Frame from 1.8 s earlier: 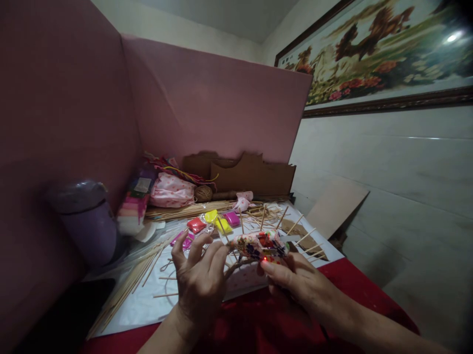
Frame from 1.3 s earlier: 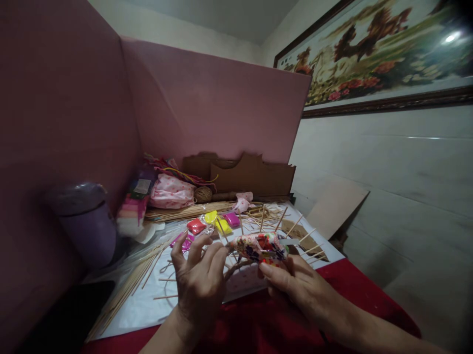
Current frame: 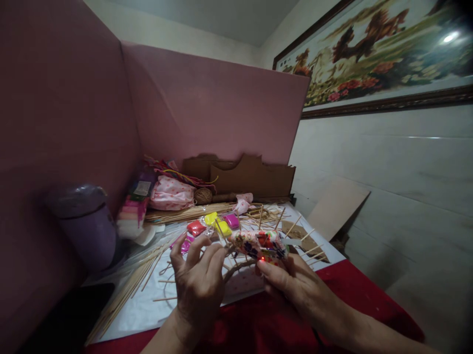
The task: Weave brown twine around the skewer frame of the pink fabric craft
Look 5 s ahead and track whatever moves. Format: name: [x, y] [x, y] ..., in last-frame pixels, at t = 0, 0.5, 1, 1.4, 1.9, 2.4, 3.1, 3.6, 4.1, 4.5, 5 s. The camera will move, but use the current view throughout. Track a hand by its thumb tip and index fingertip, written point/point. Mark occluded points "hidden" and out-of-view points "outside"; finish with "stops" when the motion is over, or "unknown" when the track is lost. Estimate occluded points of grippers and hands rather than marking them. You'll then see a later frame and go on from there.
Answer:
floral hot glue gun: [262, 247] [264, 248] [257, 247] [265, 236] [354, 222] [312, 239] [309, 245] stops
pink fabric fan craft with twine-wrapped skewers: [239, 269] [239, 269] [238, 270] [238, 269] [249, 259] [243, 257] [226, 271] [239, 264] [241, 266] stops
left hand: [228, 254]/[231, 253] [234, 254]/[231, 251] [234, 254]/[230, 252] [227, 253]/[230, 252] [223, 248]/[221, 246] [213, 244]/[216, 244] [219, 248]/[219, 247] [215, 249]/[220, 251] [217, 247]/[221, 249] [220, 247]/[221, 246] [214, 247]/[218, 248]
right hand: [263, 270]/[253, 273] [262, 269]/[263, 283] [254, 262]/[268, 287] [263, 255]/[277, 290] [347, 231]/[349, 243] [316, 246]/[311, 236] [231, 252]/[218, 239] [207, 220]/[206, 221] [205, 224]/[204, 224] [206, 223]/[206, 223] [203, 229]/[203, 229]

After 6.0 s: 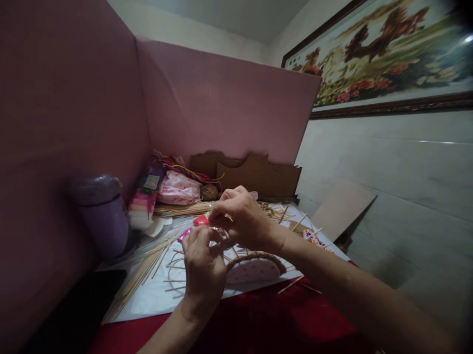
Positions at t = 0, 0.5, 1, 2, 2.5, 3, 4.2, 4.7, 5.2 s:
pink fabric fan craft with twine-wrapped skewers: [248, 259] [244, 264] [245, 266] [248, 269] stops
right hand: [210, 223]/[211, 222] [235, 233]/[227, 229] [228, 234]/[227, 233] [230, 236]/[228, 237] [228, 236]/[226, 237] [226, 239]/[224, 238] [224, 239]/[224, 241] [223, 240]/[221, 241] [243, 237]/[225, 236]

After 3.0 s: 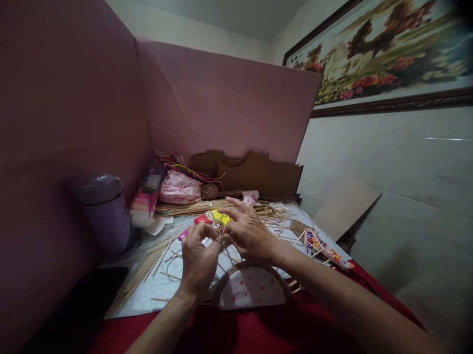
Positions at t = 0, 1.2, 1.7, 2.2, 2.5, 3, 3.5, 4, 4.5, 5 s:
right hand: [226, 237]/[223, 236] [223, 237]/[223, 240] [223, 238]/[221, 239] [242, 235]/[225, 235] [240, 231]/[230, 228] [245, 233]/[238, 231] [246, 236]/[241, 236] [245, 233]/[240, 235] [244, 231]/[240, 231] [249, 234]/[241, 229]

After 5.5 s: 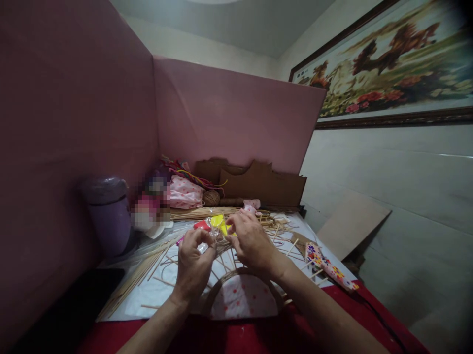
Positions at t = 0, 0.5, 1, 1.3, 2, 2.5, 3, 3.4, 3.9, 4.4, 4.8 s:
left hand: [212, 243]/[213, 246] [211, 241]/[215, 242] [216, 244]/[218, 242] [218, 242]/[219, 241] [215, 243]/[224, 243] [216, 243]/[230, 245] [214, 244]/[220, 230] [212, 243]/[216, 230] [210, 245]/[211, 231] stops
right hand: [229, 236]/[226, 229] [233, 236]/[230, 228] [235, 236]/[231, 228] [233, 237]/[230, 228] [234, 236]/[233, 228] [234, 236]/[232, 228] [234, 238]/[233, 229] [232, 236]/[230, 231] [229, 255]/[218, 250] stops

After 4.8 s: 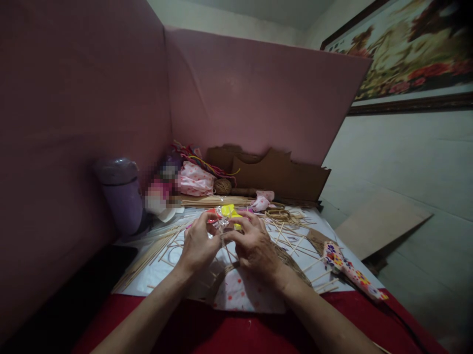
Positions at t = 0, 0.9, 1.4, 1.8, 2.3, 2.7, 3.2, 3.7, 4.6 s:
pink fabric fan craft with twine-wrapped skewers: [242, 270] [245, 268] [251, 270] [258, 271] [254, 273] [252, 272] [252, 271] [243, 266] [245, 263]
left hand: [219, 233]/[219, 220] [219, 232]/[220, 220] [223, 234]/[223, 220] [223, 233]/[223, 223] [223, 236]/[223, 224] [223, 233]/[226, 224] [236, 262]/[250, 250] [233, 251]/[244, 243] [231, 250]/[246, 244]
right hand: [240, 245]/[224, 240] [252, 231]/[240, 225] [328, 243]/[330, 255] [314, 249]/[315, 255] [270, 243]/[265, 229] [276, 241]/[269, 235] [272, 252]/[263, 247] [263, 261]/[251, 248] [262, 255]/[250, 247]

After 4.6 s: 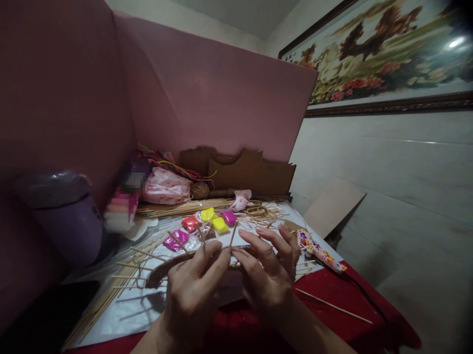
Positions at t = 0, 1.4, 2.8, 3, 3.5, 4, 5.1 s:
pink fabric fan craft with twine-wrapped skewers: [231, 272] [208, 250] [258, 214] [257, 213] [263, 215] [256, 222] [255, 225]
left hand: [215, 262]/[230, 251] [193, 230]/[191, 227] [215, 245]/[210, 250] [214, 249]/[206, 257] [209, 249]/[205, 254] [209, 241]/[204, 250] [219, 248]/[209, 253]
right hand: [246, 261]/[234, 255] [244, 291]/[248, 305] [270, 208]/[273, 213] [271, 208]/[273, 215] [274, 209]/[276, 214] [268, 214]/[267, 215] [266, 216]/[263, 213]

